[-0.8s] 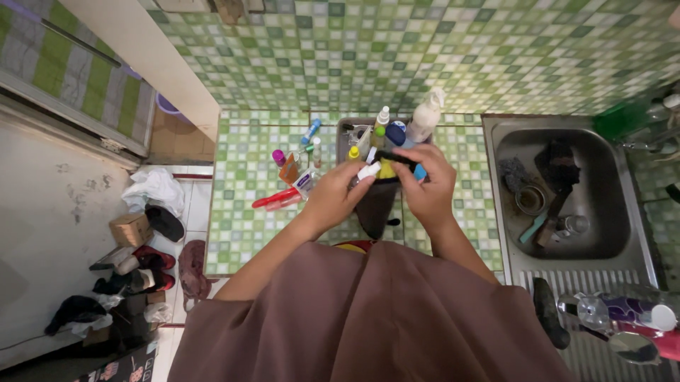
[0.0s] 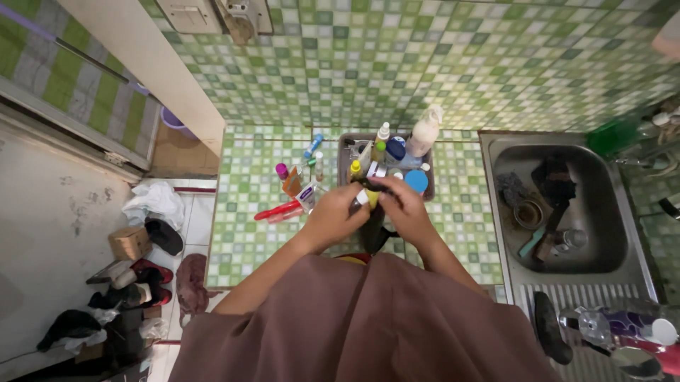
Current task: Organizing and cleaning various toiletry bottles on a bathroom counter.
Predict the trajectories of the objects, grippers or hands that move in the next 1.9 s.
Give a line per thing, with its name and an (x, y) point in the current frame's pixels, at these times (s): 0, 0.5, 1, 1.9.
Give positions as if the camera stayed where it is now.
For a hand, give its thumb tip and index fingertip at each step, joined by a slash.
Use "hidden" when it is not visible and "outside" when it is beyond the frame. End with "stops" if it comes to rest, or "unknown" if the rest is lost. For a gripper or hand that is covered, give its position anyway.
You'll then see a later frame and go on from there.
left hand: (367, 207)/(363, 195) (373, 219)/(371, 206) (372, 214)/(366, 199) (368, 221)/(358, 165)
right hand: (382, 197)/(373, 182) (379, 196)/(382, 194) (379, 197)/(378, 191) (370, 202)/(375, 190)

